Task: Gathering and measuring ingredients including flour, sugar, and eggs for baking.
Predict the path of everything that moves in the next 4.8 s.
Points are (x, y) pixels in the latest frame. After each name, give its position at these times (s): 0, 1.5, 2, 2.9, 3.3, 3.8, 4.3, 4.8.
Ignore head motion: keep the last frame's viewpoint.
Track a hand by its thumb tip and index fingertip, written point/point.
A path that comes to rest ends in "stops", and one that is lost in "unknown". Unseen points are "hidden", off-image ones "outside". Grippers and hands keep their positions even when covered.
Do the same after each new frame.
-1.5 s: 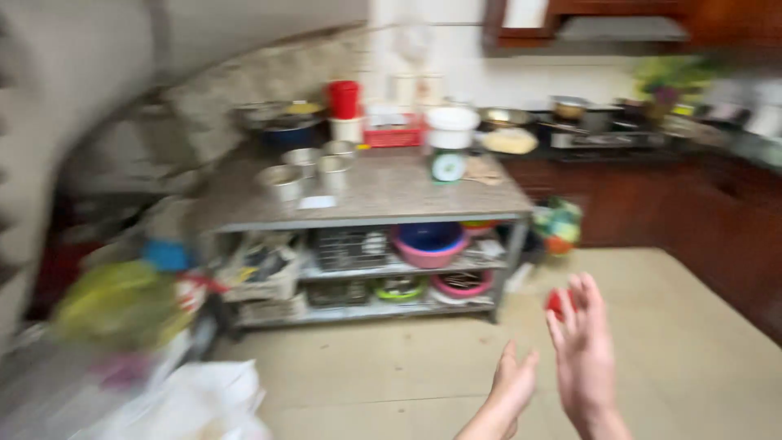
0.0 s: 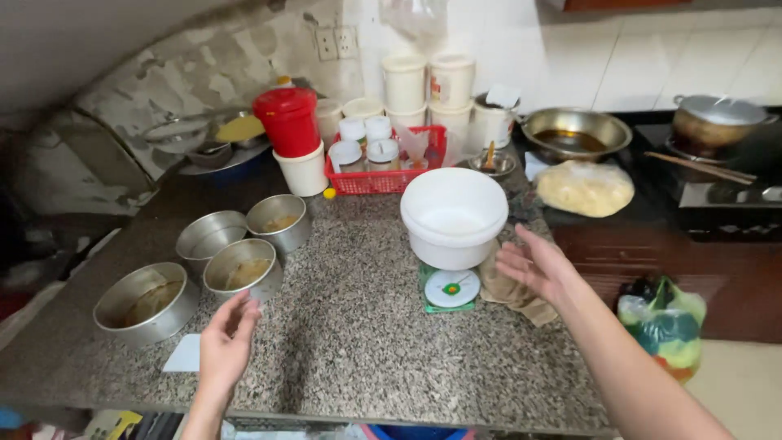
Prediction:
white plastic bowl: (453, 216) outside hidden hidden hidden hidden hidden hidden
left hand: (255, 312)/(249, 295) outside outside unknown
right hand: (519, 231)/(509, 240) outside unknown

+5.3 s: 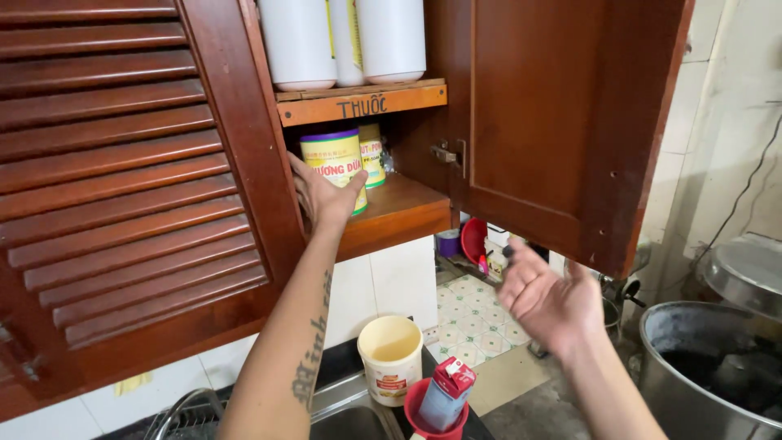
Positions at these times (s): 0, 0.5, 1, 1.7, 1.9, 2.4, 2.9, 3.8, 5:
white jar with green-yellow label: (391, 39) (391, 39) outside outside outside (391, 1) (391, 1) (391, 1) (498, 37)
white jar with green-yellow label: (298, 44) (298, 44) (298, 44) (298, 44) (298, 44) outside outside (288, 3) (288, 3)
left hand: (365, 176)/(283, 151) (377, 165)/(296, 149) (427, 27)/outside (428, 36)/outside (430, 32)/outside (342, 16)/outside (343, 52)/outside (376, 43)/outside (414, 11)/outside
right hand: (577, 242)/(509, 239) (491, 201)/(445, 212) (530, 76)/(481, 102) (525, 122)/(486, 144) (533, 121)/(494, 146) (484, 117)/(445, 143) (493, 151)/(455, 167) (475, 187)/(453, 190) (459, 122)/(521, 77)

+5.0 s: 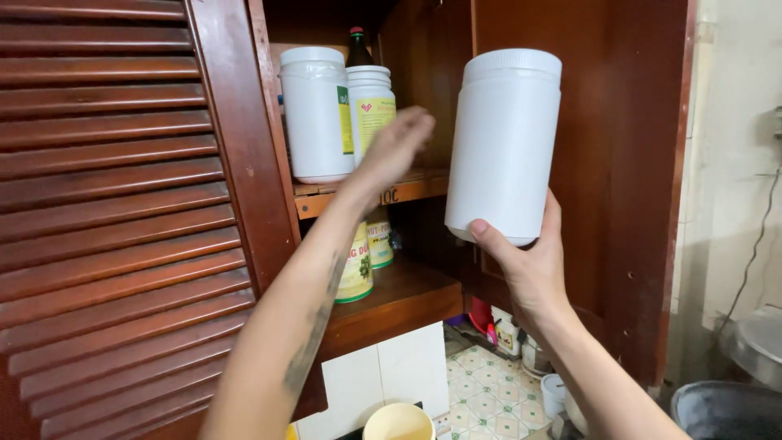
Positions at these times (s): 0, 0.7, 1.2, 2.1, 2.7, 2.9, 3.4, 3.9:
white jar with green-yellow label: (503, 147) (525, 160) (529, 176) (413, 107) (402, 113) (402, 118) (403, 143) hidden
white powder jar with yellow label: (371, 116) (371, 111) (389, 113) (251, 30) (243, 82) (249, 90) (590, 340) outside
white round jar lid: (368, 75) (365, 74) (383, 73) hidden hidden hidden (492, 202) outside
left hand: (425, 121)/(416, 108) (406, 133)/(332, 111) (418, 137)/(346, 94) (332, 44)/outside (345, 90)/outside (352, 117)/(181, 7) (562, 366)/(427, 253) outside
right hand: (473, 225)/(527, 180) (500, 243)/(561, 189) (502, 256)/(565, 206) (389, 161)/(454, 122) (394, 150)/(399, 154) (401, 153)/(403, 157) (619, 337)/(500, 308) outside

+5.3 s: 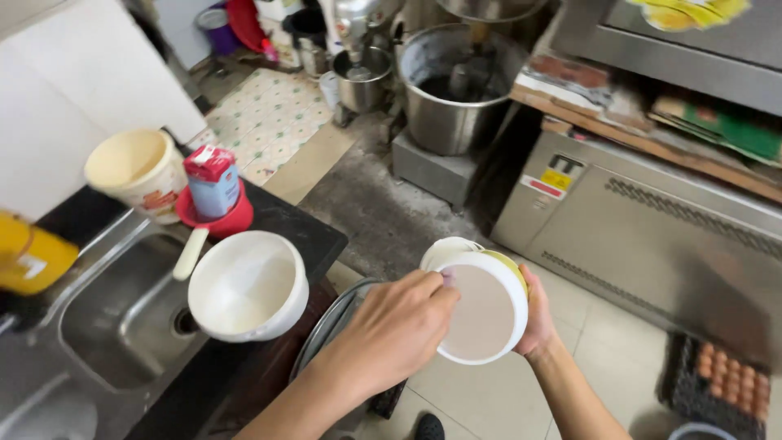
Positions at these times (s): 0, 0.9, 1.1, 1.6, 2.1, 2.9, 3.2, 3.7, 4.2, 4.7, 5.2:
white powder jar with yellow label: (483, 306) (415, 277) (385, 275) (344, 268) (325, 269) (351, 293) (350, 297) (340, 279) (323, 273) (335, 274) (353, 274)
white round jar lid: (447, 253) hidden hidden hidden hidden (352, 249) (354, 250) hidden hidden hidden hidden
pink plastic spoon: (447, 280) (358, 291) (331, 282) (281, 281) (213, 290) (287, 287) (293, 315) (270, 305) (266, 301) (215, 299) (247, 281)
left hand: (445, 314)/(444, 304) (331, 305)/(342, 291) (301, 294)/(313, 283) (239, 292)/(259, 285) (175, 304)/(193, 297) (280, 313)/(285, 299) (288, 313)/(292, 308) (248, 314)/(263, 302) (232, 312)/(251, 302) (182, 313)/(198, 306) (212, 285)/(224, 274)
right hand: (523, 262)/(480, 262) (464, 249)/(426, 254) (438, 247)/(401, 253) (404, 243)/(371, 249) (387, 249)/(357, 254) (408, 252)/(379, 258) (408, 253)/(381, 258) (402, 249)/(372, 255) (387, 246)/(354, 252) (397, 254)/(368, 257) (412, 257)/(380, 259)

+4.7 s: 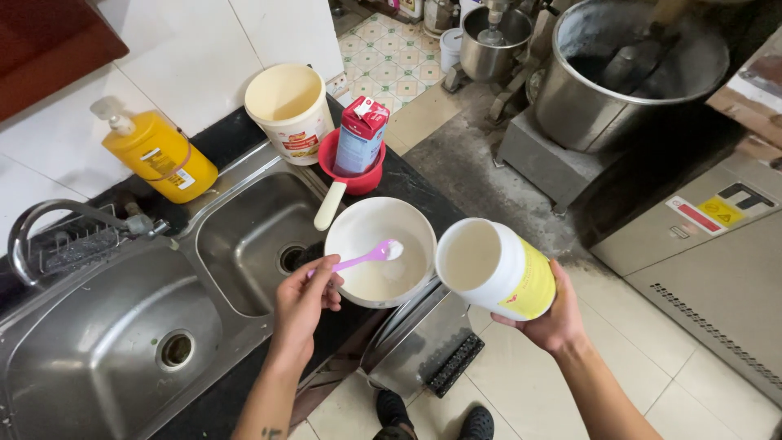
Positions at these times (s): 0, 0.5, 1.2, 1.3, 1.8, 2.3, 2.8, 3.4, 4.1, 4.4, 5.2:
white powder jar with yellow label: (495, 269) (518, 275) (622, 296) (646, 302) (703, 295) (763, 341) (676, 149) hidden hidden hidden hidden
white round jar lid: hidden hidden (517, 273) (521, 276) (555, 226) (668, 280) outside hidden hidden hidden hidden
pink plastic spoon: (360, 259) (438, 265) (596, 290) (624, 297) (630, 267) hidden hidden hidden hidden hidden hidden
left hand: (331, 265)/(342, 260) (405, 260)/(413, 250) (491, 241)/(480, 209) (495, 249)/(486, 222) (564, 228)/(546, 172) (693, 326)/(687, 223) (594, 227)/(358, 64) unknown
right hand: (553, 261)/(513, 254) (573, 269)/(528, 259) (626, 287)/(550, 274) (623, 293)/(552, 281) (694, 277)/(600, 266) (682, 268)/(602, 268) (633, 106)/(505, 99) unknown

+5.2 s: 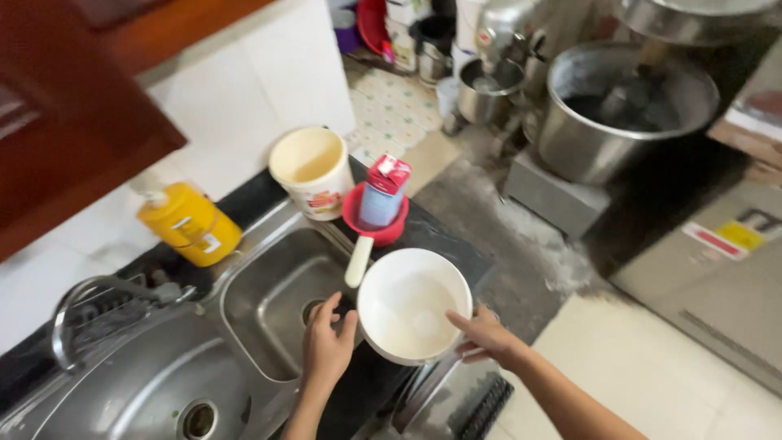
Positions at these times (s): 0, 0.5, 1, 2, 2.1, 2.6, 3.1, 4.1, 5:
white plastic bowl: (413, 306) (539, 273) (720, 148) outside outside outside outside hidden hidden
left hand: (354, 312)/(338, 293) (444, 279)/(431, 285) (592, 198)/(573, 194) (498, 10)/(489, 0) outside outside (521, 6)/outside stops
right hand: (451, 314)/(462, 312) (613, 280)/(600, 280) outside outside outside outside/(657, 11) (546, 32)/(550, 39) (534, 36)/(540, 41) (521, 55)/(519, 66)

